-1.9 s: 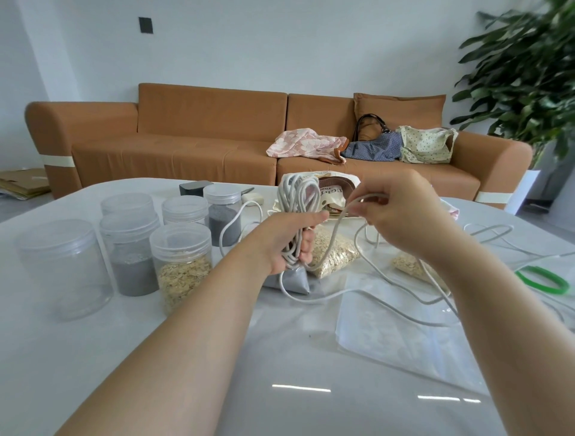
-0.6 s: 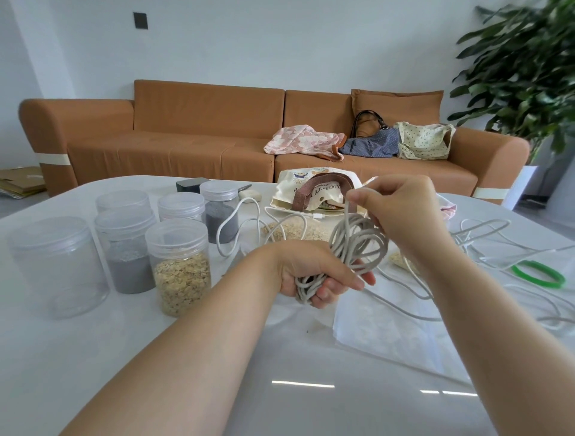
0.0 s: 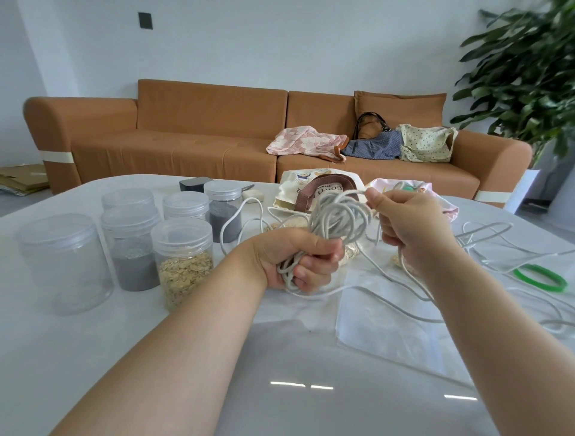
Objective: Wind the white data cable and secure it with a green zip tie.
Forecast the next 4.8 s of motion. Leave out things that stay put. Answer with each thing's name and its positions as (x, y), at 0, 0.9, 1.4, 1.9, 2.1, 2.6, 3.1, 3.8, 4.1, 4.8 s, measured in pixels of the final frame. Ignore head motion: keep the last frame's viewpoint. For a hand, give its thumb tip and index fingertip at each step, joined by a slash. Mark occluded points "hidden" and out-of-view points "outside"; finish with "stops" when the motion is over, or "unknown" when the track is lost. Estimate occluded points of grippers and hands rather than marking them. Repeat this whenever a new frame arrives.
white data cable: (328, 229) (299, 207) (294, 200) (290, 201) (263, 194) (278, 199) (312, 223) (343, 249) (332, 235) (354, 252)
left hand: (350, 249)/(337, 259) (326, 198)/(333, 209) (326, 199)/(319, 213) (309, 184)/(315, 201) (284, 176)/(292, 191) (303, 200)/(300, 212) (338, 219)/(338, 239) (359, 273)/(354, 283) (355, 251)/(342, 252) (373, 290)/(372, 293)
right hand: (365, 188)/(370, 209) (343, 225)/(344, 237) (332, 232)/(349, 244) (332, 239)/(352, 257) (336, 243)/(352, 260) (357, 197)/(380, 209) (355, 188)/(348, 195) (348, 195)/(355, 204) (372, 173)/(358, 204) (369, 181)/(346, 213)

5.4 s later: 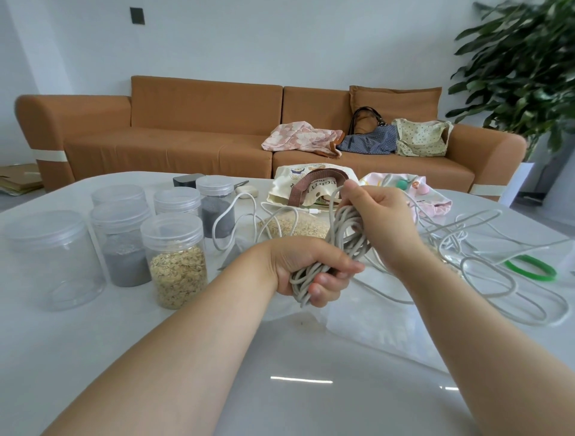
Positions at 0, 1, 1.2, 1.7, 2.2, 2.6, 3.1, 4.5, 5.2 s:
white data cable: (337, 245) (290, 208) (283, 199) (276, 195) (258, 191) (282, 206) (309, 229) (308, 219) (284, 194)
left hand: (363, 275)/(336, 274) (312, 192)/(309, 211) (306, 188)/(315, 200) (297, 181)/(300, 196) (281, 177)/(279, 191) (310, 204)/(301, 218) (340, 230)/(335, 254) (333, 221)/(324, 232) (309, 181)/(314, 192)
right hand: (343, 178)/(348, 214) (345, 211)/(345, 226) (337, 203)/(341, 223) (318, 227)/(328, 251) (334, 221)/(350, 235) (335, 192)/(354, 201) (334, 199)/(340, 193) (362, 193)/(364, 212) (331, 211)/(330, 233)

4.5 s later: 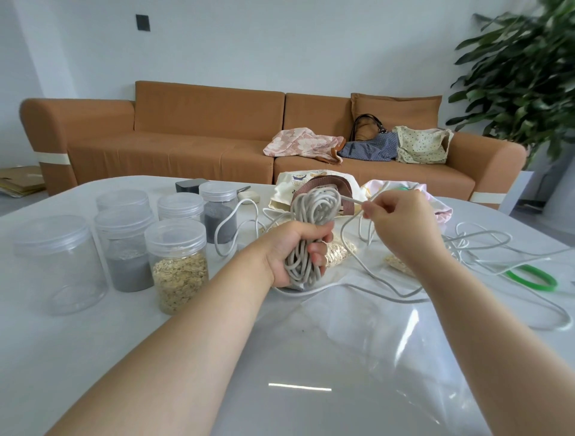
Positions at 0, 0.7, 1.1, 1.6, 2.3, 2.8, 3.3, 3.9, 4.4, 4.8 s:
white data cable: (310, 227) (287, 202) (260, 199) (276, 199) (258, 194) (305, 224) (320, 252) (330, 249) (313, 217) (293, 207)
left hand: (336, 229)/(326, 240) (312, 189)/(317, 200) (288, 186)/(280, 203) (288, 174)/(299, 189) (282, 184)/(284, 196) (331, 226)/(332, 242) (350, 269)/(336, 274) (345, 281)/(335, 280) (343, 228)/(329, 232) (320, 202)/(313, 213)
right hand: (364, 201)/(366, 220) (333, 219)/(332, 241) (351, 224)/(346, 241) (334, 234)/(337, 254) (349, 210)/(348, 214) (338, 200)/(345, 202) (338, 209)/(340, 206) (342, 201)/(354, 213) (352, 201)/(357, 220) (353, 206)/(348, 218)

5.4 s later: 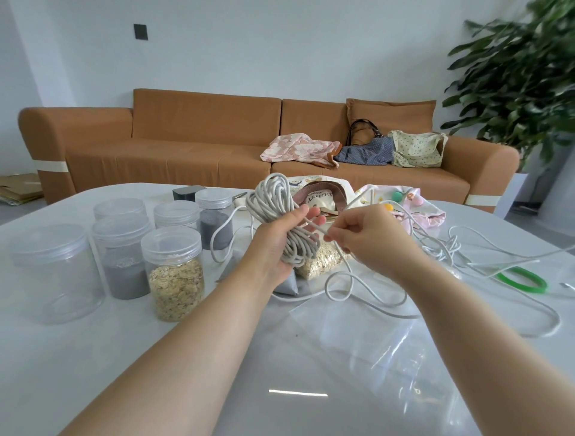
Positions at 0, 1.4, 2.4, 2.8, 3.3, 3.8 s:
white data cable: (283, 214) (278, 221) (318, 261) (317, 247) (285, 217) (267, 216)
left hand: (311, 207)/(316, 211) (306, 221)/(296, 229) (326, 288)/(322, 294) (333, 273)/(332, 271) (310, 210)/(303, 222) (290, 201)/(285, 215)
right hand: (328, 228)/(328, 242) (341, 227)/(345, 240) (321, 225)/(347, 224) (338, 207)/(352, 228) (344, 216)/(346, 238) (353, 204)/(352, 220)

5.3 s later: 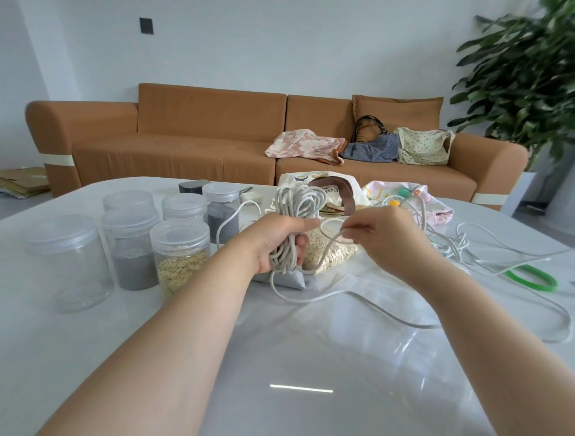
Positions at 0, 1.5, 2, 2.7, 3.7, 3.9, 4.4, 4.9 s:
white data cable: (292, 220) (323, 263) (317, 240) (288, 205) (284, 207) (282, 207) (281, 202) (302, 234)
left hand: (320, 226)/(312, 230) (330, 293)/(328, 289) (332, 258)/(329, 255) (311, 200)/(312, 208) (309, 197)/(308, 200) (301, 191)/(305, 199) (306, 204)/(296, 208) (340, 245)/(321, 248)
right hand: (341, 230)/(340, 234) (340, 220)/(351, 231) (356, 205)/(381, 230) (346, 206)/(344, 228) (313, 240)/(328, 255) (310, 238)/(340, 255) (326, 250)/(329, 255) (345, 216)/(341, 221)

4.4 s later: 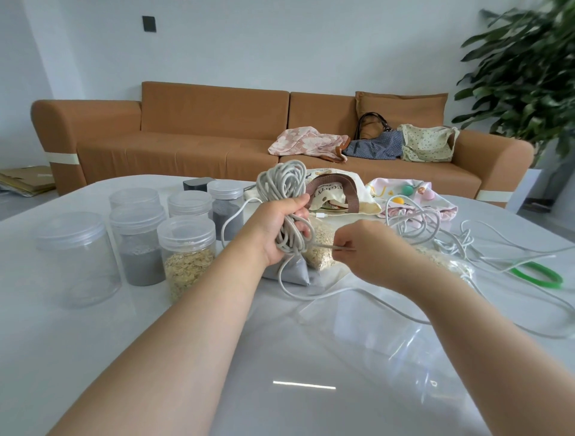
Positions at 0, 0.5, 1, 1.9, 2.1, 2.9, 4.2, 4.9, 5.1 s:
white data cable: (286, 200) (306, 231) (335, 265) (330, 251) (327, 239) (285, 205) (285, 196) (325, 236) (335, 251)
left hand: (310, 201)/(300, 205) (344, 242)/(325, 245) (364, 283)/(343, 282) (340, 279)/(332, 275) (340, 266)/(334, 263) (306, 206)/(299, 216) (297, 205)/(291, 213) (343, 203)/(359, 246) (363, 229)/(365, 266)
right hand: (330, 247)/(333, 252) (349, 213)/(345, 218) (338, 223)/(333, 220) (347, 206)/(351, 211) (352, 198)/(352, 210) (351, 217)/(345, 233) (337, 232)/(342, 245) (360, 193)/(366, 200) (349, 209)/(363, 212)

